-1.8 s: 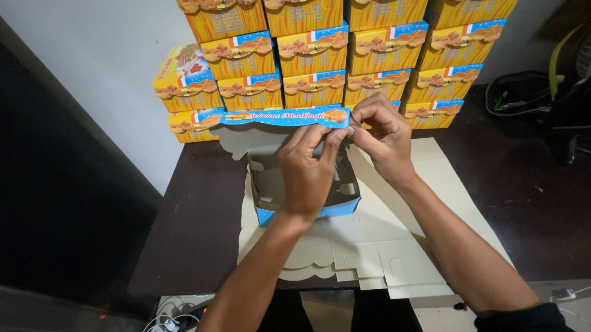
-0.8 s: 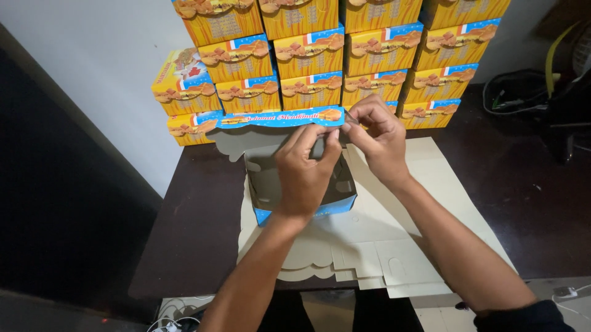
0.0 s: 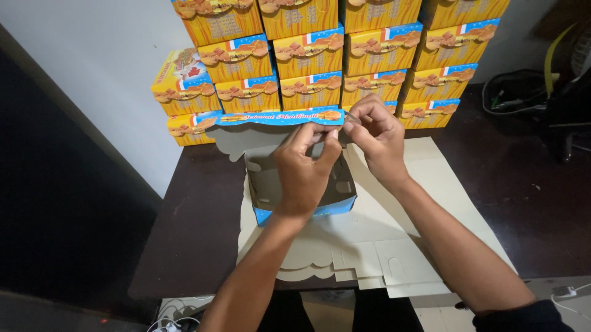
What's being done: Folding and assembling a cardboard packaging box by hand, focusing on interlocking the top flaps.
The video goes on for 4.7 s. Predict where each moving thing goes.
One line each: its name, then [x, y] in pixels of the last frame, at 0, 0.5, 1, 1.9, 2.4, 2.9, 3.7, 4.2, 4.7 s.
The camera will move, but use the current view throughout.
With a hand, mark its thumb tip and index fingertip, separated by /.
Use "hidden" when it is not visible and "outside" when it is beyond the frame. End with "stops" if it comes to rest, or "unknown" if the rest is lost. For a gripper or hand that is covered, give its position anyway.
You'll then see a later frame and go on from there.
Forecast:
left hand: [334, 132]/[335, 131] [332, 130]/[334, 129] [334, 130]/[337, 126] [328, 127]/[325, 126] [322, 131]/[320, 128] [327, 129]/[325, 129] [335, 134]/[337, 130] [334, 129]/[334, 125] [333, 129]/[335, 127]
right hand: [344, 122]/[349, 124] [342, 122]/[347, 122] [344, 120]/[347, 121] [336, 127]/[341, 122] [332, 129]/[337, 127] [336, 127]/[341, 126] [343, 123]/[345, 123] stops

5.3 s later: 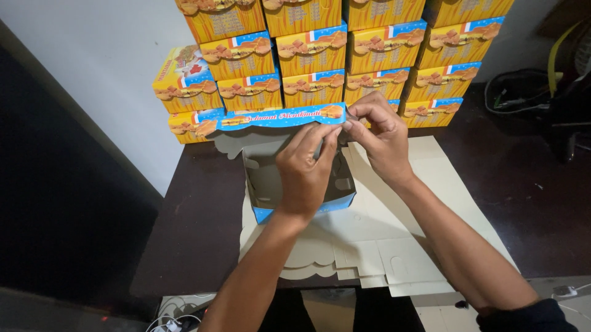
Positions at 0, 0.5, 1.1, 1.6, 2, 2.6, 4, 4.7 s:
left hand: [338, 130]/[341, 123] [341, 132]/[345, 125] [343, 128]/[346, 124] [345, 127]/[344, 125] [343, 135]/[341, 141] [333, 133]/[331, 149] [339, 136]/[335, 138] [344, 136]/[336, 137]
right hand: [345, 120]/[347, 118] [344, 122]/[347, 121] [343, 123]/[349, 120] [337, 129]/[351, 115] [342, 129]/[351, 123] [346, 137]/[354, 127] [350, 127]/[362, 124] [354, 127]/[359, 132]

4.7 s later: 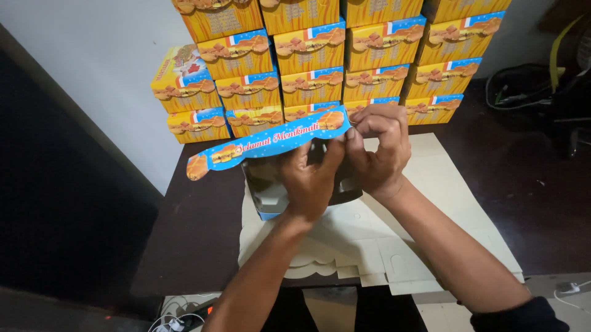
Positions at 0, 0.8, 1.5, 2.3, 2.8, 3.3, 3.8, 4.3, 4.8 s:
blue and yellow cardboard box: [294, 164] [294, 162] [301, 163] [298, 161] [308, 158] [309, 160] [317, 158] [337, 155] [353, 149]
left hand: [342, 134]/[335, 136] [325, 130]/[323, 127] [331, 135]/[330, 138] [357, 137]/[343, 120] [364, 193]/[361, 197] [360, 196]/[353, 195] [375, 188]/[365, 189] [364, 177]/[357, 185] [309, 168]/[341, 146]
right hand: [353, 125]/[358, 130] [344, 134]/[350, 122] [347, 126]/[346, 107] [332, 136]/[350, 98] [357, 117]/[369, 89] [358, 122]/[360, 99] [366, 115]/[370, 95] [374, 101]/[379, 95] [375, 117]/[379, 115]

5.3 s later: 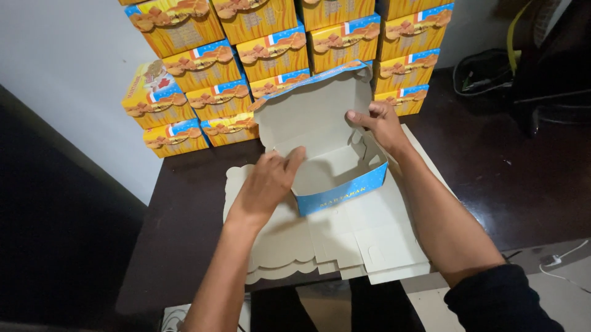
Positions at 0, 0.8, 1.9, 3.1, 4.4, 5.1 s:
blue and yellow cardboard box: [323, 148] [337, 145] [303, 133] [268, 131] stops
left hand: [282, 163]/[300, 151] [343, 193]/[368, 185] [364, 82]/[345, 94] [286, 56]/[269, 70] [289, 51]/[273, 56] [281, 65]/[270, 43]
right hand: [354, 115]/[355, 113] [420, 62]/[410, 59] [356, 130]/[357, 122] [309, 84]/[318, 80] [305, 74]/[311, 73] [299, 77]/[308, 80]

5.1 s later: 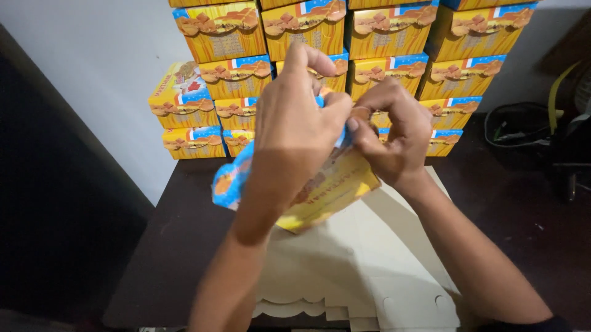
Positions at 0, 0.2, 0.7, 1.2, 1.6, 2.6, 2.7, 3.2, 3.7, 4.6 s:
blue and yellow cardboard box: [305, 168] [304, 168] [278, 166] [281, 165] [280, 158] [281, 156] [283, 156] [278, 161] [290, 167] [399, 241]
left hand: [334, 99]/[328, 74] [337, 106]/[337, 68] [325, 110]/[329, 85] [325, 100]/[330, 107] [327, 113]/[324, 101] [339, 121]/[334, 100] [340, 119]/[333, 102] [318, 83]/[332, 87] [298, 111]/[335, 95] [359, 134]/[365, 134]
right hand: [353, 115]/[360, 119] [364, 109]/[371, 117] [338, 119]/[346, 121] [340, 122]/[341, 109] [337, 115]/[358, 94] [339, 122]/[367, 106] [343, 120]/[368, 104] [337, 118]/[342, 113] [339, 126]/[348, 124] [369, 121]/[370, 116]

